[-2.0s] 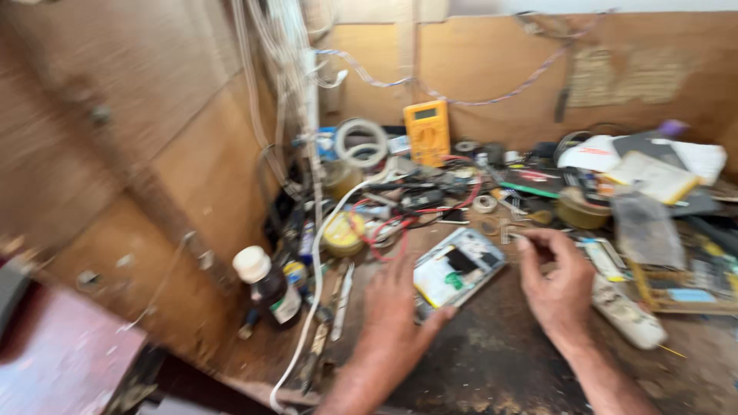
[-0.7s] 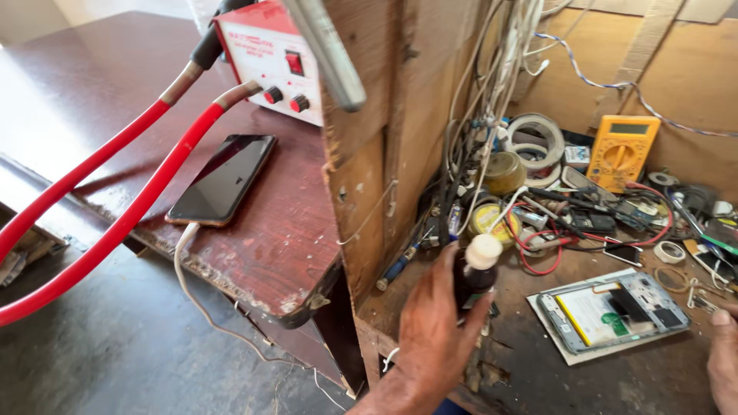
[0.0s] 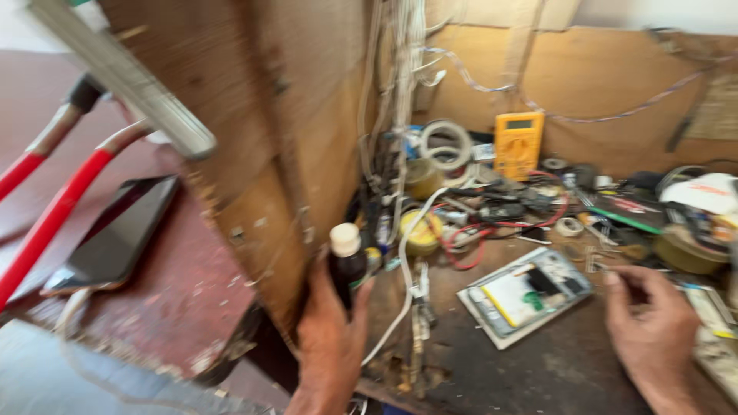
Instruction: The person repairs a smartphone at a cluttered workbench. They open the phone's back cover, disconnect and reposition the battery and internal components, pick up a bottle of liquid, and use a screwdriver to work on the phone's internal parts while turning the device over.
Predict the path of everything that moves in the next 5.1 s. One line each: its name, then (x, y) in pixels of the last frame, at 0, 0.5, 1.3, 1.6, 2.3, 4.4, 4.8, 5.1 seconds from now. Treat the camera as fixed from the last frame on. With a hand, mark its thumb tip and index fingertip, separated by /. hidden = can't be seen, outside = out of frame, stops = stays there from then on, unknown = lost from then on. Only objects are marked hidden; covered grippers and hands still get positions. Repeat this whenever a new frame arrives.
opened smartphone: (530, 293) (530, 293) (516, 291) (502, 292) (524, 286) (549, 286) stops
left hand: (368, 282)/(322, 246) (356, 340)/(299, 292) (518, 322)/(490, 253) (503, 322)/(473, 254) (521, 317)/(500, 251) (558, 299)/(536, 315) (535, 282)/(526, 278) (531, 289)/(525, 281)
right hand: (616, 275)/(620, 274) (604, 277)/(610, 270) (717, 290)/(718, 285) (641, 277)/(650, 274) (600, 276)/(609, 277) (659, 289)/(646, 291) stops

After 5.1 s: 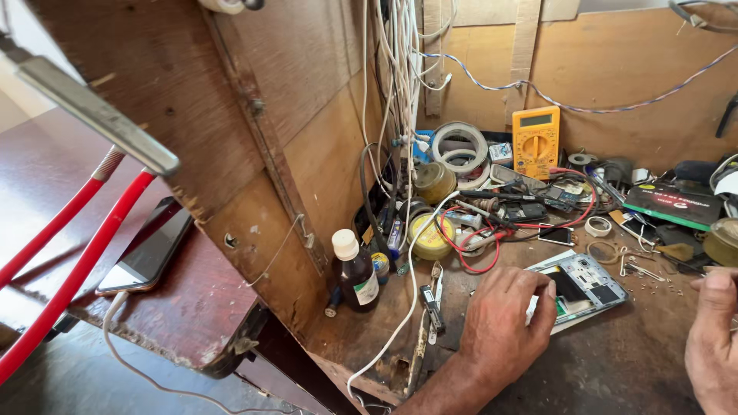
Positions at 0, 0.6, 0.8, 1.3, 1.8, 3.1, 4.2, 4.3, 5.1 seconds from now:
opened smartphone: (571, 292) (571, 292) (571, 292) (562, 291) (563, 292) (549, 296) (543, 295) (544, 292) (556, 291)
left hand: (552, 293)/(545, 285) (545, 293)/(538, 285) (537, 294)/(528, 286) (565, 331)/(530, 260) (559, 330)/(529, 255) (550, 325)/(514, 264) (536, 314)/(512, 269) (538, 314)/(514, 268) (545, 311)/(522, 268)
right hand: (717, 291)/(706, 296) (706, 307)/(689, 305) (713, 312)/(709, 316) (667, 288)/(675, 288) (641, 286)/(656, 285) outside outside outside outside

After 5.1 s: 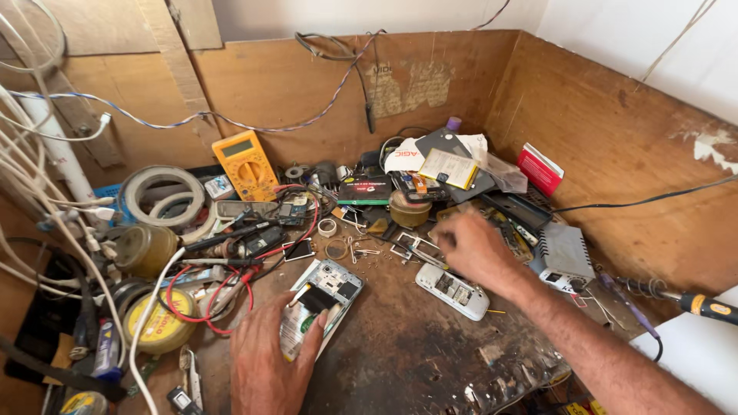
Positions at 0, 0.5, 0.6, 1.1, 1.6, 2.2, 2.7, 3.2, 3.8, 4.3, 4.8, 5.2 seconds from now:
yellow screwdriver bit tray: (507, 236) (507, 236) (507, 236) (507, 236) (478, 234) (486, 210) (485, 209) (465, 230) stops
blue screwdriver: hidden hidden hidden hidden hidden hidden hidden hidden hidden hidden (527, 201) (459, 169)
left hand: (320, 322)/(287, 293) (315, 318)/(285, 295) (315, 319)/(285, 295) (316, 319)/(287, 296) (315, 320)/(290, 299) (316, 320)/(290, 297) (314, 320)/(291, 298) (315, 318)/(291, 297) (314, 319)/(290, 297) (315, 315)/(291, 295) (341, 326)/(294, 284) (343, 324)/(317, 277)
right hand: (442, 238)/(435, 236) (486, 148)/(485, 137) (488, 148)/(487, 137) (512, 276)/(491, 257) (501, 266)/(496, 254) (513, 231)/(509, 212) (515, 227)/(509, 207) (478, 272)/(475, 257) (507, 223)/(509, 225) (510, 221)/(515, 209) (558, 210)/(566, 202) (472, 187)/(468, 192)

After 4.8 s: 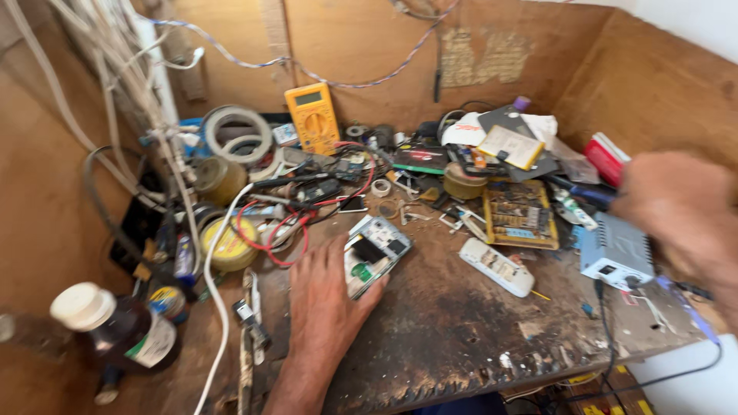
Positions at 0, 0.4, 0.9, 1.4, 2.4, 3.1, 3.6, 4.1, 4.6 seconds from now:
blue screwdriver: (586, 193) (521, 149) (454, 183) (443, 210) (433, 211) (375, 204) (375, 207) (376, 207) (384, 202)
left hand: (381, 281)/(343, 234) (385, 279)/(366, 231) (379, 278)/(364, 249) (378, 275)/(363, 248) (381, 276)/(367, 249) stops
right hand: (619, 206)/(630, 199) (532, 169)/(526, 174) (440, 194)/(429, 183) (427, 227)/(428, 223) (421, 230)/(435, 232) (372, 223)/(374, 218) stops

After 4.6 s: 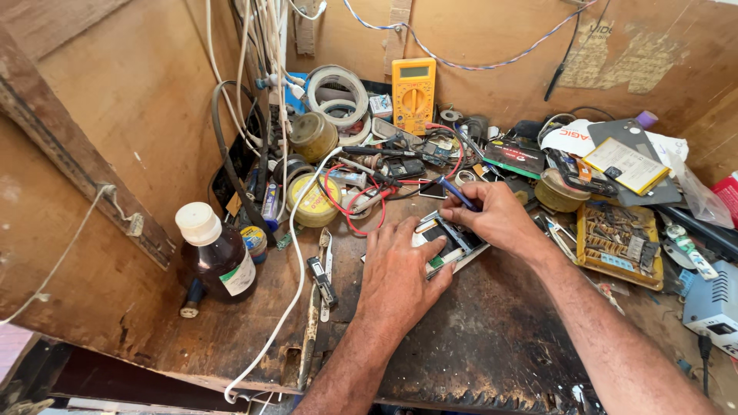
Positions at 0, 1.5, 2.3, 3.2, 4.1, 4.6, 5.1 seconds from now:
blue screwdriver: (459, 195) (440, 204) (458, 191) (443, 202) (460, 186) (503, 161) (470, 185)
right hand: (446, 215)/(446, 212) (448, 216)/(452, 207) (450, 206)/(456, 204) (443, 212)/(454, 208) (450, 194)/(461, 195) (492, 159)/(494, 149) (467, 180)/(492, 147)

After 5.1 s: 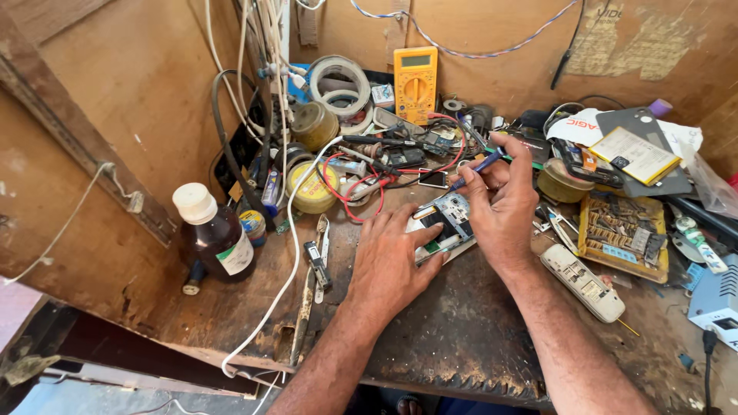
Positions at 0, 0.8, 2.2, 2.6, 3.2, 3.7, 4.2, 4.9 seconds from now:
blue screwdriver: (470, 174) (468, 176) (461, 168) (458, 157) stops
right hand: (467, 170)/(492, 136) (462, 176)/(483, 142) (445, 175)/(458, 160) (439, 167)/(455, 153) (442, 175)/(452, 154) stops

